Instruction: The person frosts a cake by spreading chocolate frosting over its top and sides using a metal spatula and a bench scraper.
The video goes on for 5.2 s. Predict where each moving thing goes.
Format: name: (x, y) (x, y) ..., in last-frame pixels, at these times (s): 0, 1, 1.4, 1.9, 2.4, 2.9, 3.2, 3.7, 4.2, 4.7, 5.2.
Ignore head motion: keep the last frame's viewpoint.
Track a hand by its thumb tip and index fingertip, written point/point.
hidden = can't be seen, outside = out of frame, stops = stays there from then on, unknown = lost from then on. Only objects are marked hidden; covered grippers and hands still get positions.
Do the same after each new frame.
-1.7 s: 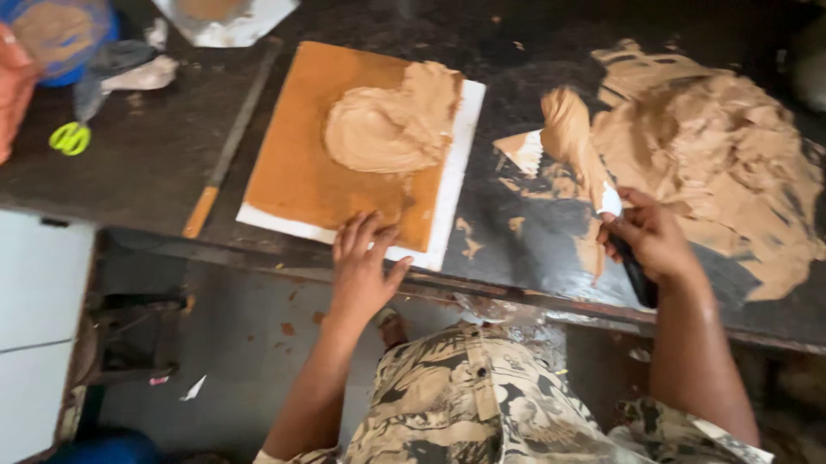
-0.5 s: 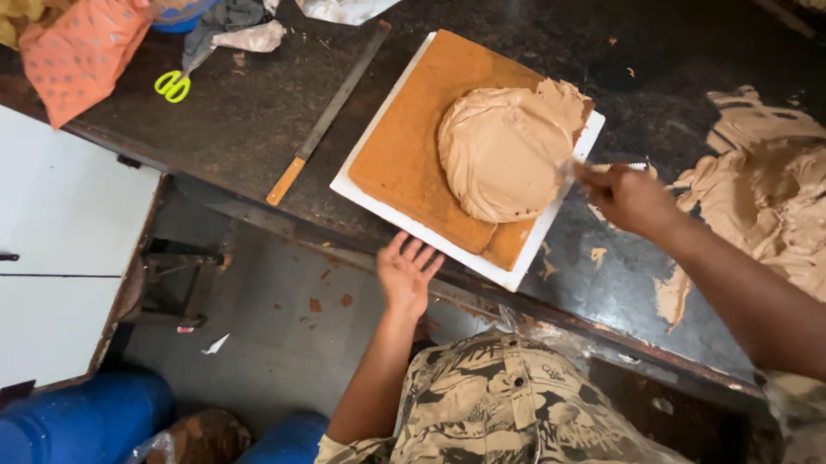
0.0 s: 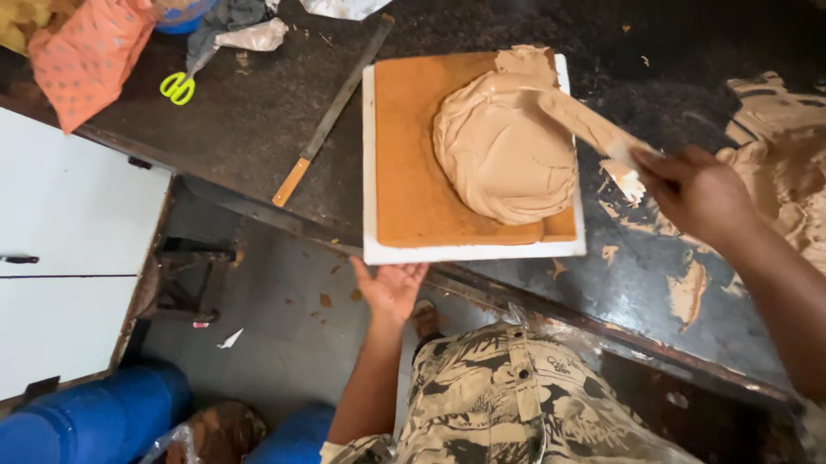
square cake on white board: (472, 152) (472, 179) (469, 175) (480, 173) (494, 176) (496, 177) (498, 175) (508, 164) (505, 162) (505, 156) (499, 146)
metal spatula with black handle: (622, 147) (555, 219) (548, 251) (611, 230) (557, 242) (565, 242) (573, 245) (568, 256) (626, 197) (568, 244) (632, 228)
left hand: (351, 258)/(399, 241) (456, 293)/(461, 291) (471, 293)/(475, 292) (398, 281)/(416, 273) (454, 298)/(462, 293) (467, 297)/(474, 295) (479, 298)/(486, 298) (409, 276)/(428, 267) (467, 287)/(475, 283) (503, 288)/(509, 288) (359, 250)/(393, 237)
right hand: (647, 186)/(631, 164) (559, 241)/(545, 225) (555, 250)/(545, 232) (617, 259)/(611, 234) (578, 284)/(555, 240) (590, 257)/(577, 239) (594, 256)/(589, 245) (593, 297)/(583, 265) (644, 225)/(641, 205) (584, 270)/(572, 247) (633, 264)/(631, 243)

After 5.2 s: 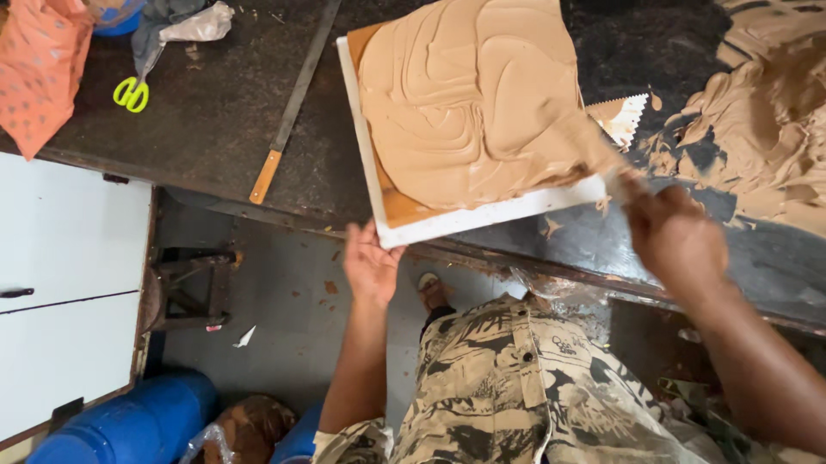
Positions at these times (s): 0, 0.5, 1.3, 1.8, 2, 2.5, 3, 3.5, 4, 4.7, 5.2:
square cake on white board: (472, 106) (483, 110) (454, 103) (445, 107) (440, 119) (455, 129) (448, 132) (465, 142) (479, 126) (488, 126) (485, 119)
metal spatula with black handle: (619, 175) (568, 161) (549, 152) (608, 137) (589, 168) (505, 228) (579, 191) (533, 206) (601, 159) (528, 211) (646, 142)
left hand: (342, 233)/(376, 216) (458, 254)/(461, 244) (489, 237)/(494, 235) (383, 236)/(407, 230) (384, 250)/(399, 244) (467, 265)/(478, 264) (386, 250)/(407, 243) (438, 277)/(449, 275) (474, 263)/(479, 256) (466, 255)/(471, 251) (516, 265)/(512, 256)
right hand: (623, 213)/(620, 192) (592, 175)/(582, 157) (565, 172)/(555, 155) (629, 169)/(627, 137) (600, 195)/(598, 164) (530, 252)/(507, 224) (598, 219)/(588, 195) (561, 223)/(552, 203) (617, 189)/(615, 161) (544, 232)/(529, 209) (653, 166)/(651, 145)

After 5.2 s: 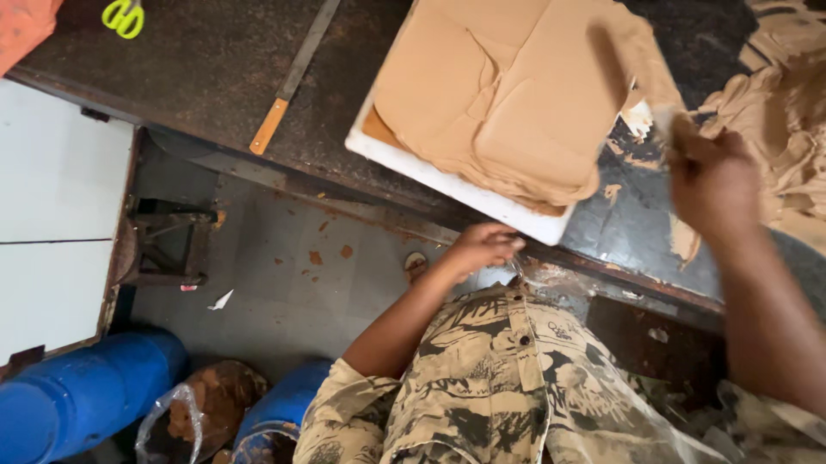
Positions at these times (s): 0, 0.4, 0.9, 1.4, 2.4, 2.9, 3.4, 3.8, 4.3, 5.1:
square cake on white board: (501, 90) (510, 73) (503, 87) (490, 96) (490, 101) (466, 100) (477, 91) (490, 79) (479, 79) (475, 89)
metal spatula with black handle: (670, 122) (658, 180) (700, 150) (686, 71) (696, 100) (716, 181) (640, 202) (638, 208) (544, 179) (523, 216)
left hand: (518, 244)/(513, 235) (382, 201)/(399, 189) (422, 226)/(404, 211) (472, 238)/(419, 189) (456, 243)/(389, 214) (425, 249)/(424, 236) (419, 215)/(419, 200) (368, 207)/(373, 191) (421, 222)/(425, 213) (473, 233)/(477, 228)
right hand: (673, 149)/(674, 126) (668, 212)/(676, 179) (694, 182)/(711, 146) (682, 85)/(678, 80) (691, 110)/(690, 108) (727, 108)/(711, 108) (646, 250)/(655, 211) (636, 243)/(644, 210) (571, 210)/(560, 177) (550, 239)/(531, 206)

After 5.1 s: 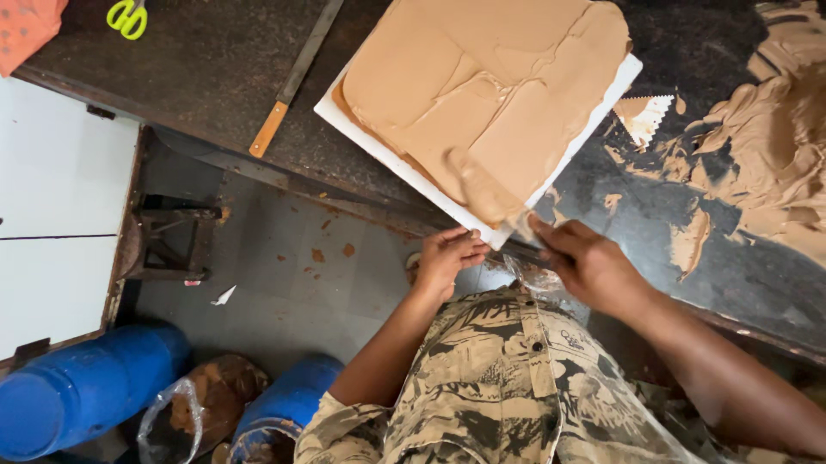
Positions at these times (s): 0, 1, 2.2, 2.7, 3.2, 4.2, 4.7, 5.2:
square cake on white board: (480, 93) (472, 106) (475, 110) (530, 126) stops
metal spatula with black handle: (524, 222) (562, 187) (607, 203) (553, 214) outside (825, 318) (779, 207) (757, 261)
left hand: (474, 235)/(478, 231) (417, 240)/(429, 243) (376, 259)/(381, 232) (549, 303)/(548, 289) (666, 328)/(642, 324) (721, 336)/(689, 328) (699, 296)/(692, 262) (497, 257)/(496, 249)
right hand: (550, 245)/(532, 212) (579, 219)/(578, 187) (612, 241)/(619, 209) (559, 240)/(550, 233) unknown

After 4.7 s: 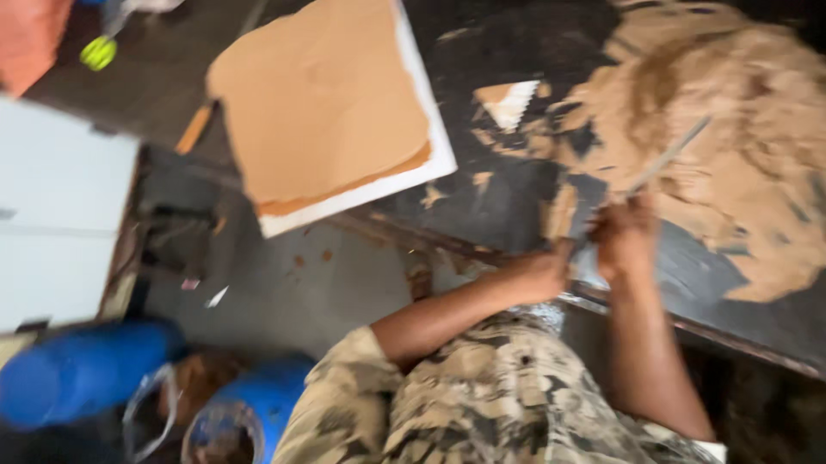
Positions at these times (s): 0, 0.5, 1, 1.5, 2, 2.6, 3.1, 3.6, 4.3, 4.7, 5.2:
square cake on white board: (329, 110) (329, 110) (329, 110) (275, 131) (373, 120) (397, 126) (409, 122) (421, 108) (407, 110) (391, 123) (352, 118)
metal spatula with black handle: (639, 184) (657, 246) (651, 246) (475, 177) (345, 143) (347, 79) (224, 118) (252, 127) (274, 142) (505, 182) (737, 221)
left hand: (573, 272)/(573, 242) (407, 242)/(416, 239) (263, 255)/(294, 236) (266, 238)/(274, 228) (336, 234)/(345, 218) (360, 234)/(370, 227) (362, 226)/(370, 225) (377, 242)/(388, 218) (361, 237)/(371, 216) (355, 242)/(362, 221) (321, 253)/(324, 242)
right hand: (611, 207)/(620, 185) (665, 256)/(670, 251) (657, 238)/(647, 235) (487, 197)/(484, 202) (355, 161)/(351, 154) (352, 103)/(353, 100) (235, 98)/(241, 92) (264, 127)/(263, 121) (291, 156)/(287, 147) (323, 113)/(322, 97) (726, 247)/(735, 245)

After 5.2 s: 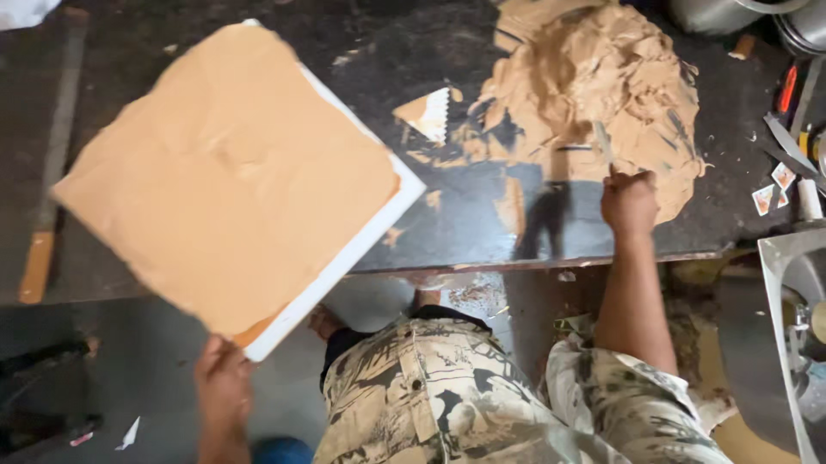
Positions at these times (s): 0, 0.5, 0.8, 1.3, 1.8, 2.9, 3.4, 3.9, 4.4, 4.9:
square cake on white board: (235, 183) (207, 184) (233, 184) (280, 145) (256, 132) (261, 136) (257, 144) (259, 147) (264, 144) (252, 138)
metal spatula with black handle: (607, 155) (558, 204) (506, 202) (299, 220) (148, 247) (176, 270) (31, 177) (10, 150) (133, 221) (210, 302)
left hand: (242, 342)/(239, 328) (236, 343)/(233, 336) (247, 328)/(241, 313) (287, 299)/(276, 270) (298, 298)/(283, 264) (291, 301)/(280, 270) (303, 314)/(289, 279) (299, 314)/(290, 279) (304, 309)/(293, 275) (283, 307)/(272, 275)
right hand: (606, 178)/(611, 174) (562, 198)/(553, 200) (515, 208)/(505, 206) (318, 234)/(315, 228) (181, 299)/(172, 290) (207, 291)/(192, 274) (52, 155)/(57, 149) (52, 139)/(57, 134) (140, 205)/(147, 196) (231, 308)/(229, 297)

